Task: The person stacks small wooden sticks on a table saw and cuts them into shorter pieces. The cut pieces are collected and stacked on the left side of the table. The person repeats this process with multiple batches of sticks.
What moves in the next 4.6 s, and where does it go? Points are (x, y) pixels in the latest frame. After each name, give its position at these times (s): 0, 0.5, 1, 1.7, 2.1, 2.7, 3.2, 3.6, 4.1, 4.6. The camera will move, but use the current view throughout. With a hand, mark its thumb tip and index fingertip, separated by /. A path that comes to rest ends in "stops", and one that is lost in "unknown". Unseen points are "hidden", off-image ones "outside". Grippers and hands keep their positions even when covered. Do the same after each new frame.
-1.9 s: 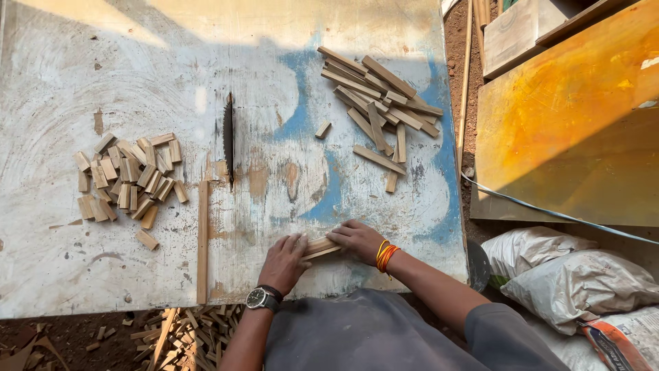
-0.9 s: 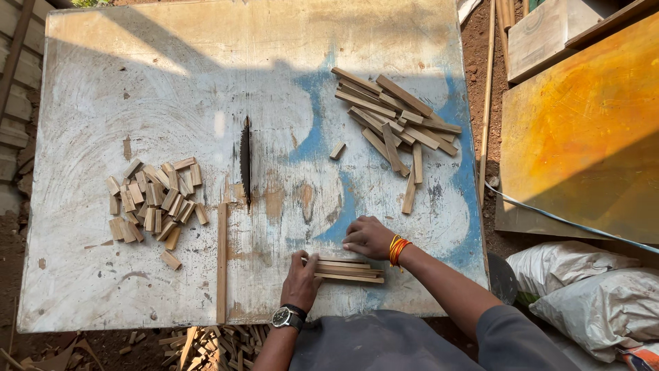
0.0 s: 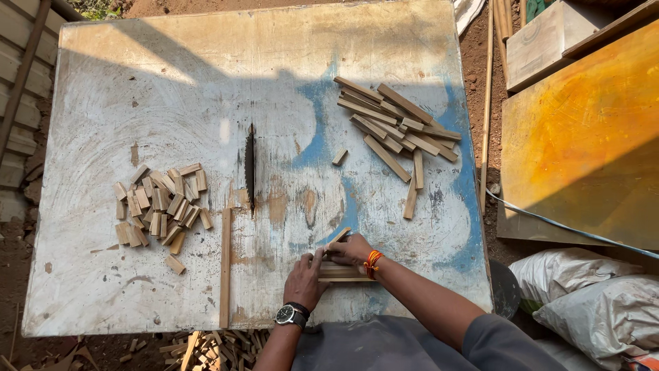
bundle of wooden sticks: (344, 272) (350, 265) (348, 267) (345, 274) (344, 268) (347, 269) (341, 268) (339, 265) (334, 265) (320, 269)
wooden stick: (338, 239) (347, 255) hidden hidden hidden hidden hidden hidden hidden hidden
wooden stick: (387, 159) (384, 154) (350, 218) (338, 244) (349, 255) hidden hidden hidden hidden hidden
wooden stick: (411, 197) (411, 197) (411, 197) (411, 197) (411, 197) (344, 229) (338, 253) (335, 246) hidden hidden
wooden stick: (418, 170) (418, 170) (418, 170) (418, 170) (418, 170) (418, 170) (411, 165) (377, 209) (331, 248) hidden
left hand: (327, 285)/(320, 247) (328, 282)/(324, 253) (331, 287)/(316, 240) (326, 291)/(316, 251) (320, 285)/(317, 249) (325, 287)/(314, 242) (318, 287)/(312, 247) (314, 283)/(308, 244) (319, 287)/(294, 246) (318, 294)/(289, 248)
right hand: (323, 240)/(327, 245) (387, 171)/(393, 149) (334, 229)/(335, 225) (344, 248)/(337, 236) (357, 228)/(365, 209) (365, 236)/(360, 226) (388, 181)/(410, 161) (389, 222)/(387, 212) (345, 262)/(340, 244) (337, 287)/(329, 250)

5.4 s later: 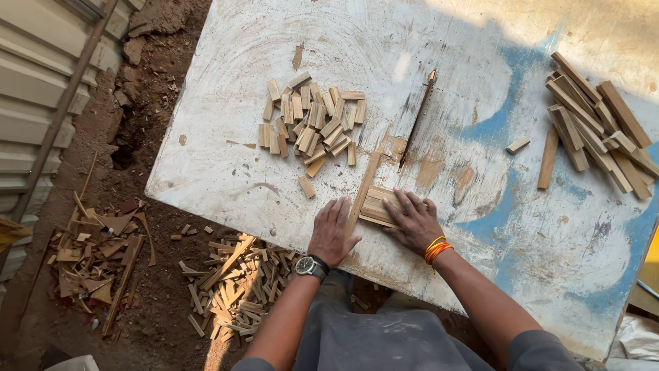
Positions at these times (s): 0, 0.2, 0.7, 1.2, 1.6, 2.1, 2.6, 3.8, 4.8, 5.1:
bundle of wooden sticks: (387, 208) (373, 204) (369, 202) (390, 211) (389, 220) (372, 228) (368, 223) (397, 175) (410, 144) (413, 136)
left hand: (359, 240)/(347, 201) (352, 223)/(358, 171) (347, 216)/(355, 160) (362, 223)/(372, 170) (346, 244)/(328, 219) (245, 256)/(232, 245) (228, 240)/(223, 234) (367, 186)/(378, 150) (381, 155)/(395, 120) (385, 148)/(398, 113)
right hand: (385, 231)/(385, 200) (371, 223)/(373, 191) (352, 220)/(370, 184) (392, 234)/(411, 196) (393, 242)/(408, 207) (376, 251)/(391, 219) (372, 246)/(385, 214) (401, 196)/(416, 163) (413, 166)/(427, 131) (417, 158)/(430, 123)

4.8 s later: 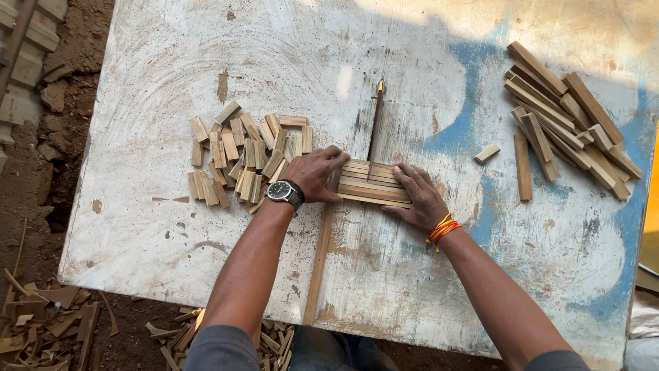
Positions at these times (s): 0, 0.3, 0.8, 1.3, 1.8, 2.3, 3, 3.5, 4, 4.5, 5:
bundle of wooden sticks: (373, 183) (374, 174) (370, 162) (358, 263) (338, 273) (348, 246) (354, 206) (356, 190) (358, 176) (361, 165) (380, 235)
left hand: (339, 203)/(349, 155) (342, 194)/(351, 146) (342, 180)/(344, 129) (303, 225)/(260, 170) (319, 293)/(325, 246) (324, 266)/(329, 219) (332, 227)/(338, 178) (334, 215)/(341, 165) (336, 199)/(344, 148) (343, 184)/(347, 132) (274, 190)/(230, 163)
right hand: (382, 210)/(392, 165) (384, 200)/(393, 155) (378, 188)/(387, 143) (353, 286)/(364, 245) (336, 296)/(345, 256) (368, 272)/(370, 237) (373, 232)/(375, 194) (374, 218)/(374, 184) (372, 201)/(373, 170) (373, 188)/(376, 160) (387, 245)/(385, 228)

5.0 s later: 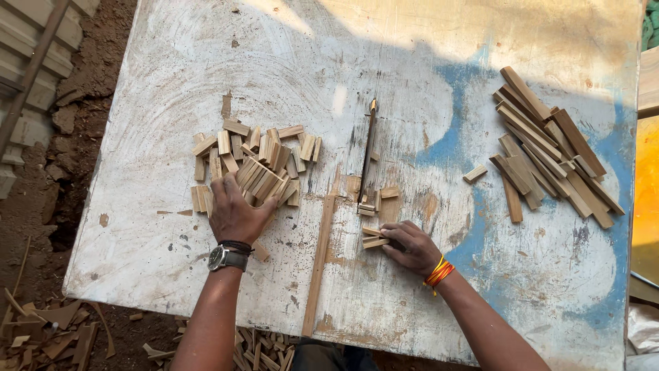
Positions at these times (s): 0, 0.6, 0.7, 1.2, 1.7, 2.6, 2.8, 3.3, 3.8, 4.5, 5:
bundle of wooden sticks: (375, 237) (403, 173) (396, 216) outside hidden hidden hidden hidden hidden hidden hidden
small wooden block: (475, 174) (475, 174) (475, 174) (475, 174) (475, 174) (475, 174) (475, 174) (446, 213) hidden hidden hidden
bundle of wooden sticks: hidden hidden hidden hidden hidden hidden hidden (644, 316) outside (650, 278) outside
left hand: (275, 196)/(234, 170) (260, 346)/(232, 326) (255, 369)/(230, 351) outside outside outside outside (607, 326)/(635, 295) outside (650, 333)/(636, 299) outside
right hand: (382, 246)/(380, 230) (407, 181)/(405, 166) (403, 222)/(398, 206) outside outside (583, 301)/(620, 270) (595, 251)/(649, 221) outside outside outside outside/(617, 370)

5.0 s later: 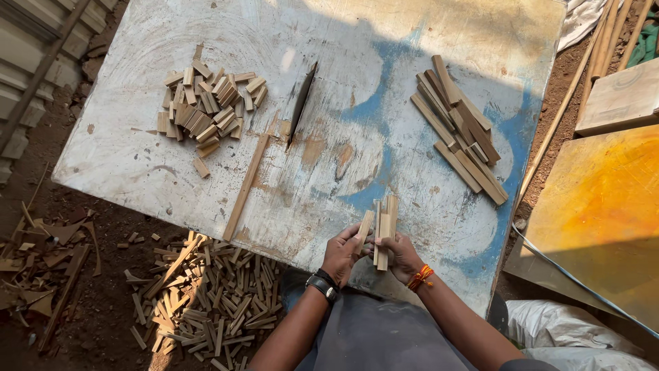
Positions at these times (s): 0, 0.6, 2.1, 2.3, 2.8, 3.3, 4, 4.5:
bundle of wooden sticks: (383, 233) (364, 253) (377, 252) (379, 247) (399, 254) (394, 250) (388, 231) (374, 226)
left hand: (361, 236)/(366, 225) (329, 279)/(329, 270) (344, 263)/(341, 241) (358, 268)/(354, 249) (353, 266)/(348, 242) (381, 288)/(375, 258) (371, 262)/(366, 239) (359, 253)/(352, 230)
right hand: (379, 240)/(375, 232) (363, 262)/(357, 242) (378, 246)/(371, 246) (379, 247)/(372, 244) (395, 254)/(390, 246) (395, 247)/(384, 224) (392, 229)/(377, 220) (387, 230)/(379, 221)

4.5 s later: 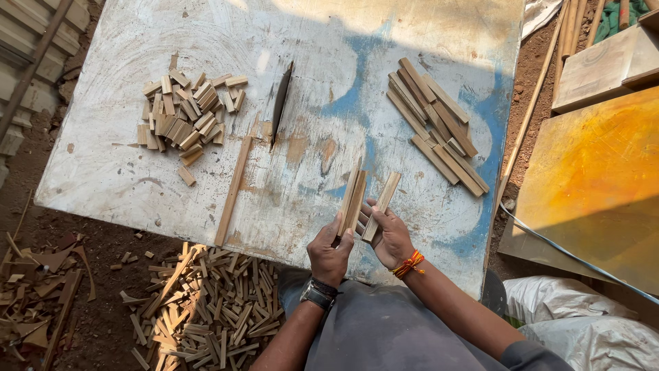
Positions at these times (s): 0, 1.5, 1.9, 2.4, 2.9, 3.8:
bundle of wooden sticks: (362, 205) (350, 227) (295, 196) (200, 168) (191, 173) (196, 172)
left hand: (351, 232)/(342, 211) (337, 234)/(338, 211) (265, 240)/(249, 221) (181, 188)/(172, 156) (173, 184)/(177, 157) (174, 182)/(178, 155)
right hand: (376, 208)/(368, 201) (358, 240)/(356, 208) (301, 213)/(305, 182) (199, 183)/(199, 155) (204, 190)/(197, 172) (208, 189)/(212, 174)

